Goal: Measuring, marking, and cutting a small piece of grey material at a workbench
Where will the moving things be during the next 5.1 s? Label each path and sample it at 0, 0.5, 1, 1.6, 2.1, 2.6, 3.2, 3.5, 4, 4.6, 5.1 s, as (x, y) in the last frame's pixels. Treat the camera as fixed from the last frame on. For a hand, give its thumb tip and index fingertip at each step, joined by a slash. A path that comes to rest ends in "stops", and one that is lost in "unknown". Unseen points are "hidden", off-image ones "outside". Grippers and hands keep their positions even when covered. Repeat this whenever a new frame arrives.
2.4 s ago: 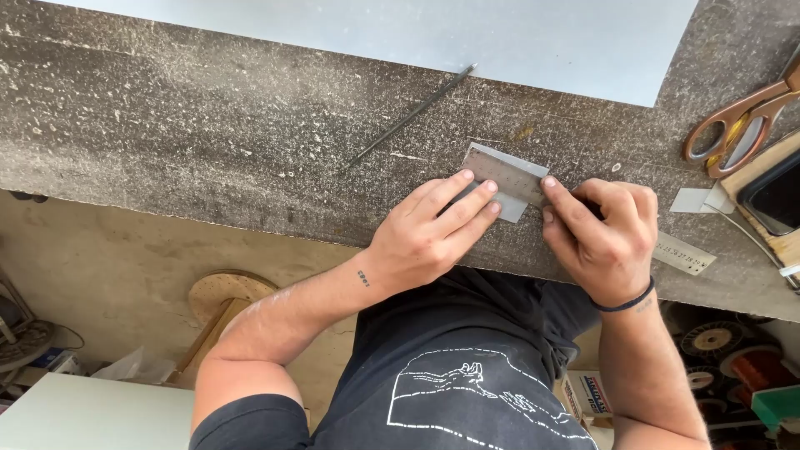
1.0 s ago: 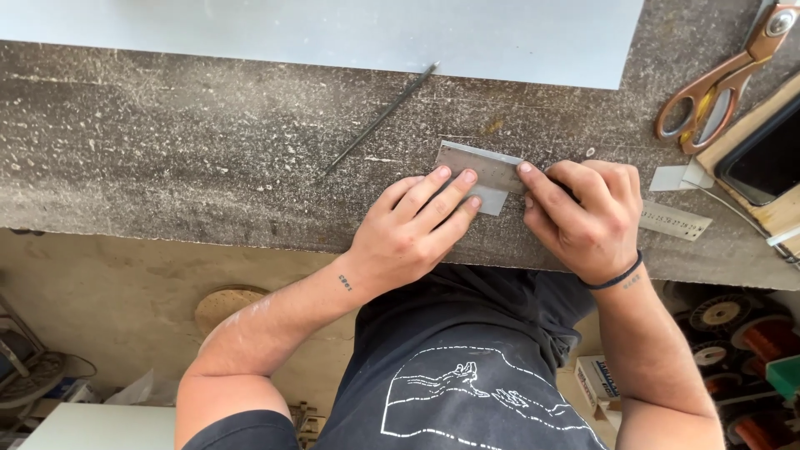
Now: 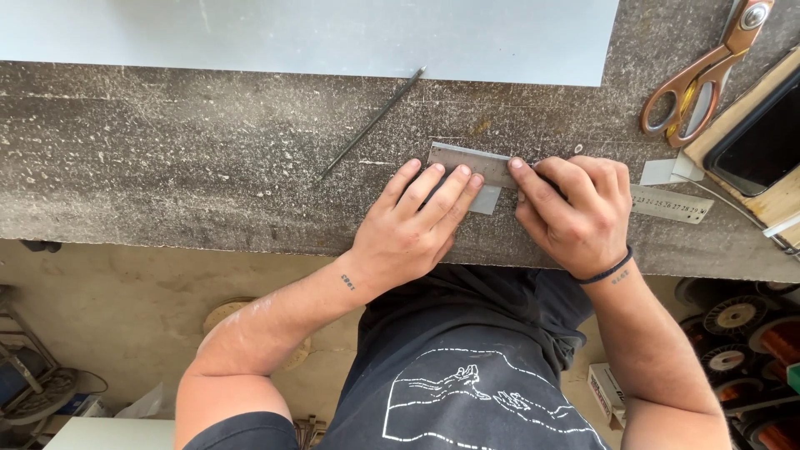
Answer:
steel ruler: (569, 185) (563, 186) (566, 188) (567, 188) (566, 190) (566, 190) (565, 197) (568, 187) (570, 174) (533, 165) (532, 165)
thin metal scribing rod: (369, 126) (369, 126) (369, 126) (369, 126) (369, 126) (369, 126) (373, 129) (406, 97) (629, 178) (592, 183) (593, 182)
left hand: (450, 220)/(478, 181) (452, 209)/(475, 180) (460, 203)/(476, 180) (461, 203)/(479, 179) (457, 205)/(477, 179) (460, 201)/(483, 181) (485, 239)/(480, 183) (478, 238)/(481, 182) (471, 211)/(483, 172) (465, 188)/(479, 165) (466, 185)/(476, 165)
right hand: (523, 188)/(517, 165) (514, 190)/(516, 165) (515, 189)/(515, 165) (517, 189)/(517, 164) (534, 184)/(545, 155) (566, 195)/(578, 178) (415, 88)/(402, 91) (461, 81)/(457, 93) (520, 156)/(543, 153) (501, 152)/(534, 166) (499, 151)/(529, 163)

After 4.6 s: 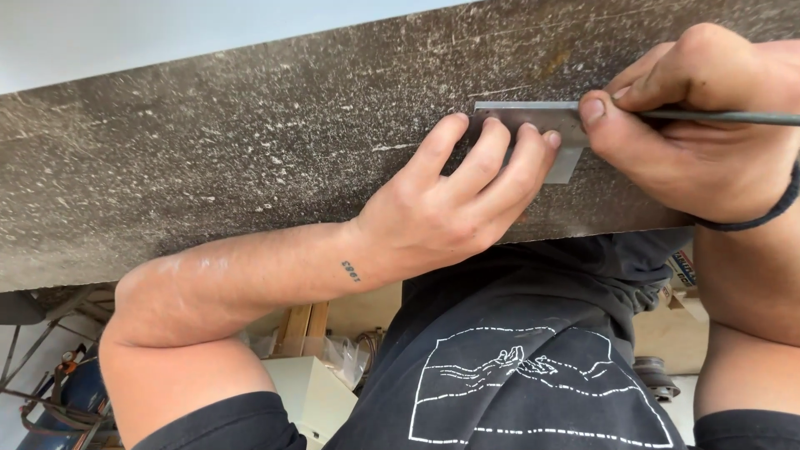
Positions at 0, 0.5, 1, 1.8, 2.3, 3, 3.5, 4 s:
steel ruler: (650, 127) (649, 128) (642, 129) (560, 126) (570, 128) (671, 159) (658, 176) (654, 183)
small grey rectangular sheet: (525, 143) (525, 143) (525, 143) (525, 143) (525, 143) (542, 150) stops
thin metal scribing rod: (738, 117) (739, 118) (729, 123) (708, 107) (725, 107) (605, 197) (607, 214) (601, 218)
left hand: (531, 175)/(550, 134) (531, 172)/(545, 135) (527, 171)/(544, 134) (519, 179)/(533, 137) (527, 168)/(543, 135) (512, 158)/(521, 140) (512, 148)/(514, 143) (512, 143)/(515, 142)
right hand: (577, 91)/(636, 108) (574, 90)/(629, 106) (573, 96)/(628, 107) (587, 84)/(632, 97) (594, 83)/(643, 91) (588, 165)/(590, 153) (588, 188)/(586, 174) (583, 194)/(576, 176)

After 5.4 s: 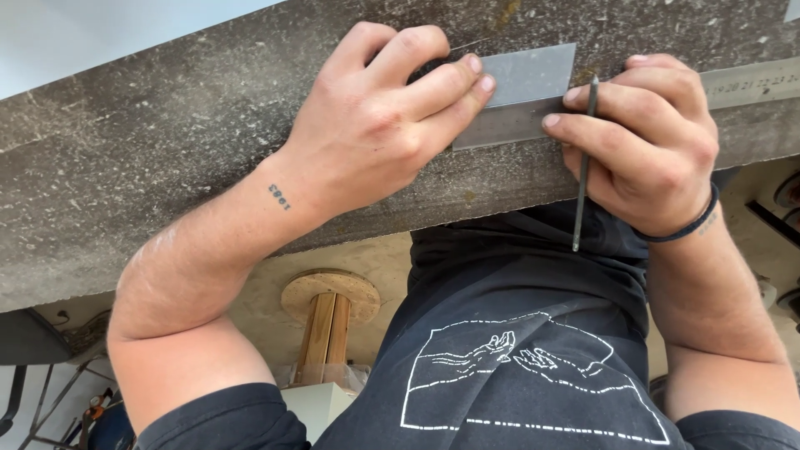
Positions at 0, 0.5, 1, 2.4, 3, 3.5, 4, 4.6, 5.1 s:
steel ruler: (631, 106) (631, 107) (630, 108) (630, 106) (628, 105) (628, 105) (631, 102) (622, 90) (620, 79)
thin metal scribing rod: (585, 164) (586, 163) (583, 166) (585, 163) (582, 161) (583, 162) (588, 163) (609, 225) (594, 227)
left hand: (475, 82)/(483, 81) (471, 85)/(481, 81) (478, 96)/(481, 82) (490, 89)/(485, 81) (490, 97)/(481, 85) (486, 82)/(489, 93) (505, 113)/(514, 115) (514, 114)/(493, 119) (511, 109)/(491, 117)
right hand: (563, 136)/(549, 124) (564, 133)/(550, 125) (563, 136)/(551, 126) (567, 131)/(552, 124) (562, 135)/(552, 119) (563, 133)/(550, 123) (566, 128)/(551, 119) (538, 163)/(557, 158) (527, 156)/(554, 173)

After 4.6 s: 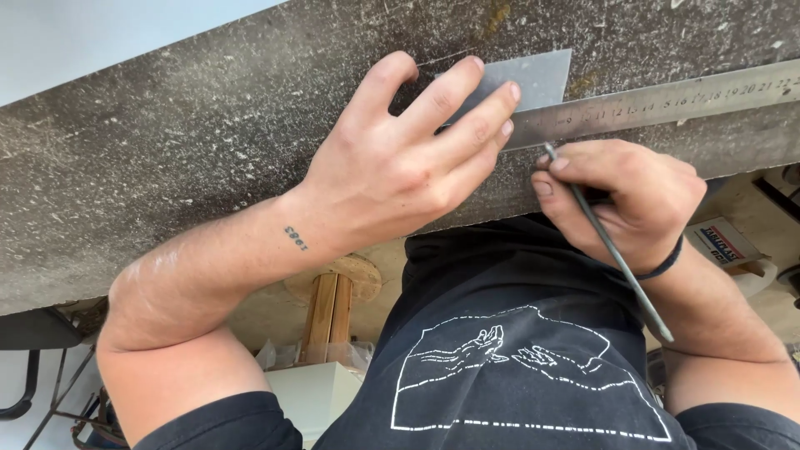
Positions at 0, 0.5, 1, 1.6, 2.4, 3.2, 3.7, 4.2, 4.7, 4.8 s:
steel ruler: (625, 110) (623, 99) (622, 100) (622, 105) (622, 113) (687, 133) (710, 158) (690, 169) (513, 192) (496, 193)
small grey rectangular sheet: (506, 103) (508, 97) (505, 99) (503, 100) (501, 107) (387, 169) (455, 197) (467, 183) (466, 162) (468, 154)
thin metal scribing rod: (608, 240) (591, 244) (592, 244) (592, 249) (596, 248) (643, 208) (729, 258) (689, 254) (550, 263) (642, 246)
left hand: (507, 134)/(486, 135) (504, 129)/(484, 133) (505, 128)/(484, 131) (503, 125)/(481, 132) (498, 130)/(488, 135) (392, 230)/(386, 187) (486, 251)/(457, 207) (486, 236)/(475, 195) (516, 228)/(484, 165) (517, 212)/(479, 154)
right hand: (535, 172)/(555, 168) (524, 166)/(552, 184) (525, 164)/(552, 187) (526, 157)/(557, 191) (528, 158)/(559, 192) (606, 119)/(621, 108) (697, 205)/(708, 174) (684, 193)/(697, 179) (534, 221)/(514, 202) (568, 195)/(541, 181)

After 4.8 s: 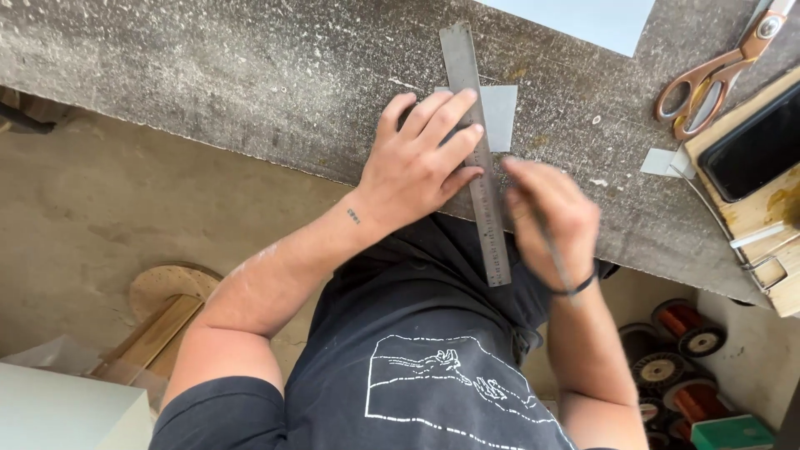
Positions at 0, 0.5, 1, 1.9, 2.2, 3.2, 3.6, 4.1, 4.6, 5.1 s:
steel ruler: (479, 156) (477, 136) (477, 144) (473, 147) (471, 147) (470, 150) (469, 153) (471, 153) (472, 151) (514, 143)
small grey rectangular sheet: (476, 120) (482, 113) (481, 112) (480, 113) (478, 113) (477, 114) (476, 116) (487, 118) (484, 114) (409, 143)
thin metal scribing rod: (545, 231) (633, 86) (617, 85) (614, 94) (609, 99) (599, 126) (602, 128) (568, 167) (549, 192) (525, 203)
left hand: (487, 170)/(479, 128) (469, 174)/(484, 125) (471, 187)/(485, 121) (474, 186)/(483, 122) (468, 184)/(482, 124) (465, 185)/(481, 126) (464, 185)/(479, 125) (465, 186)/(475, 127) (465, 184)/(479, 130) (407, 212)/(408, 165)
right hand: (513, 186)/(506, 162) (536, 75)/(551, 73) (522, 68)/(549, 83) (523, 73)/(546, 86) (520, 76)/(541, 91) (516, 84)/(534, 98) (517, 83)/(527, 95) (505, 104)/(518, 124) (514, 164)/(520, 145) (515, 177)/(500, 176)

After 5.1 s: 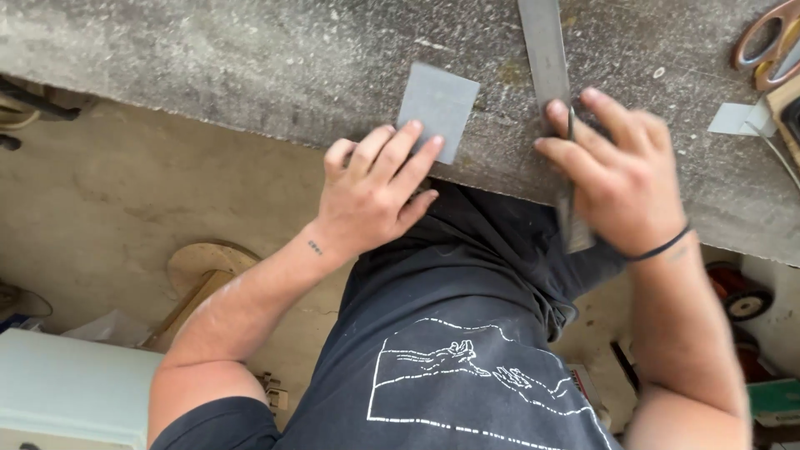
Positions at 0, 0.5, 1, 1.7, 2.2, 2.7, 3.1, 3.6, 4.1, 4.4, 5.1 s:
steel ruler: (555, 106) (557, 41) (559, 50) stops
small grey rectangular sheet: (436, 112) (462, 132) (471, 164) (567, 226) (646, 214) (627, 223) (625, 224) (620, 224) (620, 223) (620, 223) (613, 230)
thin metal scribing rod: (569, 175) (532, 129) (490, 78) stops
copper-handled scissors: (778, 31) (778, 31) outside (702, 218) (578, 261) (576, 259) (572, 258) (572, 257) (574, 252) stops
left hand: (438, 192)/(437, 139) (429, 188)/(435, 227) (455, 193)/(477, 199) (532, 232)/(546, 237) (611, 211)/(614, 218) (597, 218)/(606, 212) (597, 219)/(603, 220) (590, 220)/(599, 221) (591, 221)/(604, 216) (589, 220)/(602, 215) (587, 228)/(597, 224)
right hand: (559, 146)/(540, 145) (569, 40)/(552, 26) (760, 40)/outside (601, 257)/(610, 268) (544, 317)/(543, 263) (545, 314)/(540, 264) (541, 314)/(540, 265) (537, 310)/(540, 267) (537, 305)/(540, 270) stops

